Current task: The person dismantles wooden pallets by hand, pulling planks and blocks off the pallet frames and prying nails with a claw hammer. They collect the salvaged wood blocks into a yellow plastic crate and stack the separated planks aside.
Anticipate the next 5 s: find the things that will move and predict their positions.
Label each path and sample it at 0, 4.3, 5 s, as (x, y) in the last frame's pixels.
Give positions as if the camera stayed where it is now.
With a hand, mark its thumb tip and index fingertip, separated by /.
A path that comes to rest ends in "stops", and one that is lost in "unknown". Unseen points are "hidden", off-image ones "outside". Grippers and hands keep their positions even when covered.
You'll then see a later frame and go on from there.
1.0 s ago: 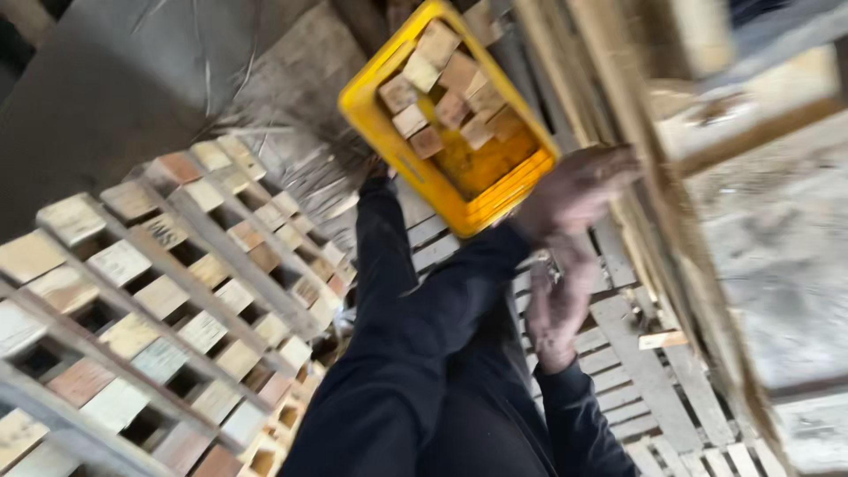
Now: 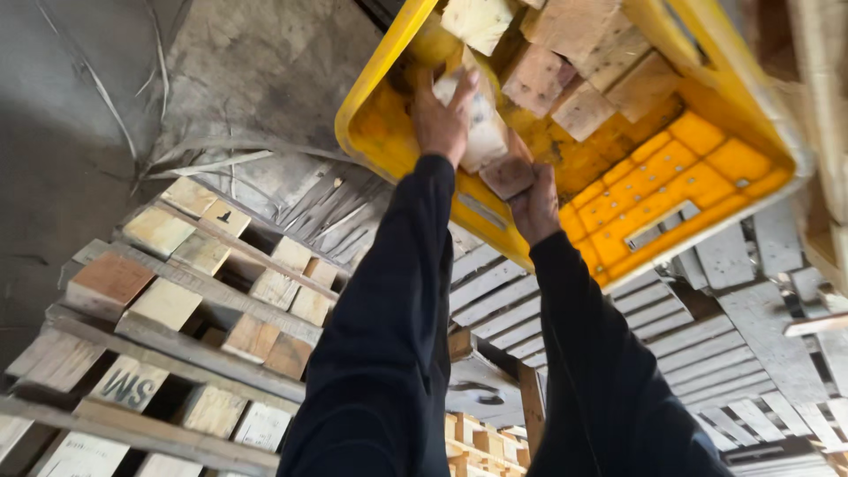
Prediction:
orange-brown wood block: (576, 23) (576, 23) (645, 50)
left hand: (478, 62)/(440, 37) (763, 376)/(743, 351) (627, 58)/(579, 35)

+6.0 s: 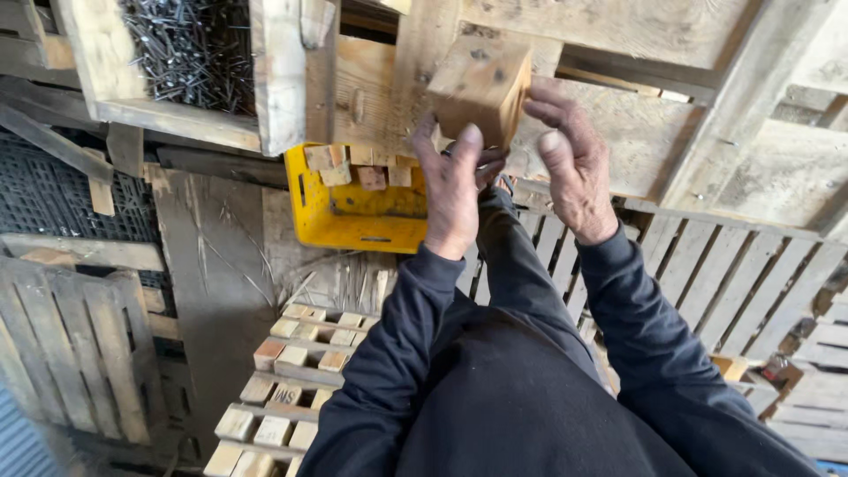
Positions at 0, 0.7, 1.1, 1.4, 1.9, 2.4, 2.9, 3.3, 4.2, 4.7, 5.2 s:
orange-brown wood block: (480, 90) (481, 112) (546, 157) (540, 160) (642, 157) (675, 165) (675, 165) (652, 162) (631, 141) (653, 145) (653, 162)
pale wood block: hidden hidden hidden hidden hidden hidden (551, 132) (561, 131) (504, 140) (470, 145) (475, 151)
left hand: (468, 140)/(445, 117) (416, 71)/(408, 43) (417, 96)/(406, 64) (411, 103)/(400, 72) (417, 103)/(406, 70) (424, 100)/(411, 68) (414, 92)/(402, 62) (546, 116)/(536, 102) (577, 168)/(613, 83) (487, 180)/(512, 83) outside
right hand: (538, 143)/(536, 94) (477, 136)/(517, 63) (537, 187)/(603, 123) (500, 200)/(540, 132) (607, 199)/(619, 153) unknown

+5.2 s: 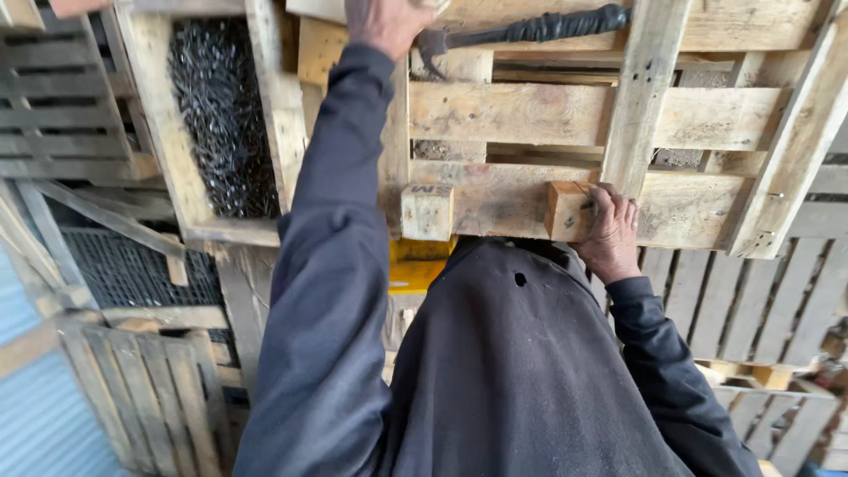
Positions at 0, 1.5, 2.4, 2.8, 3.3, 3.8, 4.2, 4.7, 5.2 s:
orange-brown wood block: (572, 209) (575, 229) (575, 229) (575, 229) hidden hidden hidden hidden hidden
wood block with black stamp: (427, 7) (713, 236) (721, 251) (721, 251) hidden hidden hidden hidden hidden
tan wooden plank: hidden hidden (716, 152) (716, 152) (698, 153) (708, 157) (653, 159) (659, 120) (659, 120)
grey weathered plank: hidden hidden hidden hidden hidden (682, 190) (682, 190) (679, 156) (666, 133)
yellowish wooden plank: hidden hidden hidden hidden hidden hidden (669, 161) (669, 161) (686, 151)
left hand: (440, 8)/outside (672, 232)/(622, 201) (706, 346)/(722, 338) (691, 259)/(675, 251) (716, 156)/(675, 137) (708, 159)/(686, 160) (647, 176)/(614, 164) (679, 175)/(696, 144) (646, 162)/(646, 133)
right hand: (573, 232)/(594, 187) (686, 255)/(697, 246) (641, 289)/(637, 296) (687, 251)/(678, 255) (753, 226)/(740, 225) (744, 225)/(732, 224) (740, 225)/(730, 224) (738, 227)/(726, 227) (743, 222)/(731, 221)

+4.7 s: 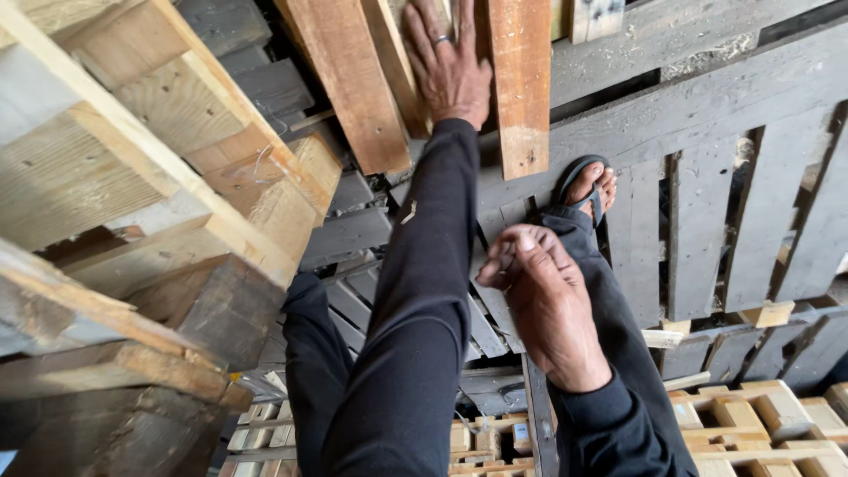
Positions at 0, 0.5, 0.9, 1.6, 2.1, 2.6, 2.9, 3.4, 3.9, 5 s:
grey weathered plank: (431, 33) (343, 10) (313, 70) (334, 161) stops
long reddish plank with pale tip: (521, 86) (521, 86) (521, 86) (517, 78) (492, 171) (478, 236) (457, 251) (469, 241) (528, 208) (479, 190)
reddish-brown plank: outside outside outside outside (406, 50) (360, 322) (374, 401) (406, 355) (235, 122) (300, 76)
light plank with nail holes: (598, 20) (598, 20) (598, 20) (598, 20) (598, 20) hidden hidden hidden hidden (402, 192)
yellowish wooden plank: (394, 66) (380, 50) (363, 31) (367, 60) stops
left hand: (484, 54)/outside (364, 88)/(303, 33) (337, 152)/(271, 121) (516, 58)/(496, 59) (424, 144)/(454, 116) (396, 232)/(420, 184) (408, 281)/(437, 212) (451, 269)/(437, 220) (393, 168)/(302, 138) (455, 289)/(426, 229)
right hand: (529, 240)/(506, 243) (542, 218)/(516, 220) (528, 219)/(508, 219) (596, 207)/(576, 202) (525, 206)/(504, 181) (503, 213)/(473, 182) (472, 226)/(419, 212) (479, 230)/(434, 203) (501, 276)/(543, 198) (462, 254)/(467, 196)

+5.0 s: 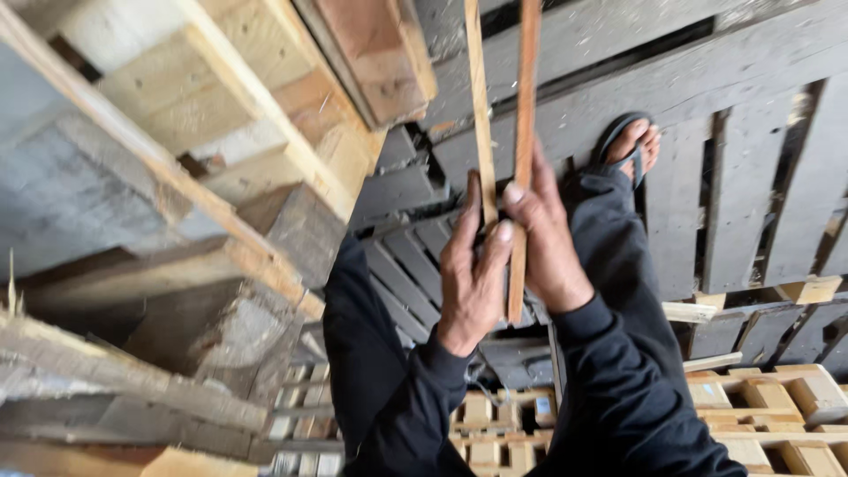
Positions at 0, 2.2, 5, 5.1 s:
long reddish plank with pale tip: (525, 146) (762, 153) (564, 196) (564, 190)
light plank with nail holes: (481, 113) (692, 139) (544, 173) (543, 173)
right hand: (512, 198)/(514, 150) (728, 193)/(664, 155) (542, 246)/(541, 199) (540, 242)/(539, 197)

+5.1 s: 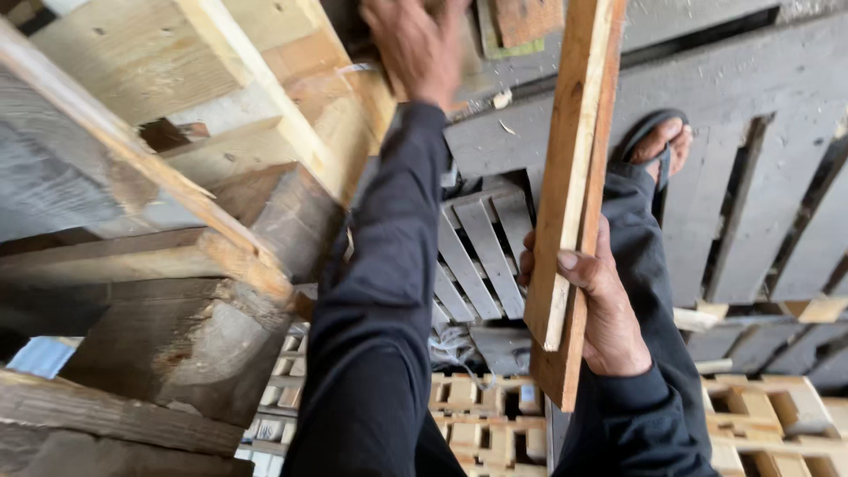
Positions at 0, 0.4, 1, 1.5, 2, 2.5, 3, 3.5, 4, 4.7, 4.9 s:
tan wooden plank: hidden (406, 27) (352, 60) (394, 133) (452, 164) (484, 215) (484, 209) (484, 248) (456, 320) (410, 352) (349, 156)
long reddish plank with pale tip: (596, 199) (600, 199) (575, 146) (572, 169) (584, 214) (585, 330) (560, 313) (569, 370) (648, 393) (622, 360) (677, 365)
light plank with nail holes: (567, 172) (574, 172) (557, 119) (553, 145) (565, 180) (569, 254) (546, 234) (543, 260) (508, 322) (468, 364) (434, 206)
yellowish wooden plank: hidden (445, 33) (409, 38) (394, 70) (492, 161) (525, 222) (511, 234) (513, 282) (479, 340) (433, 383) (394, 139)
right hand: (563, 257)/(564, 203) (569, 257)/(564, 206) (538, 224)/(554, 177) (543, 226)/(558, 178) (578, 208)/(531, 198) (587, 292)/(531, 259) (549, 299)/(532, 266) (606, 360)/(524, 307) (720, 455)/(597, 343) (657, 420)/(601, 352) (691, 412)/(635, 339)

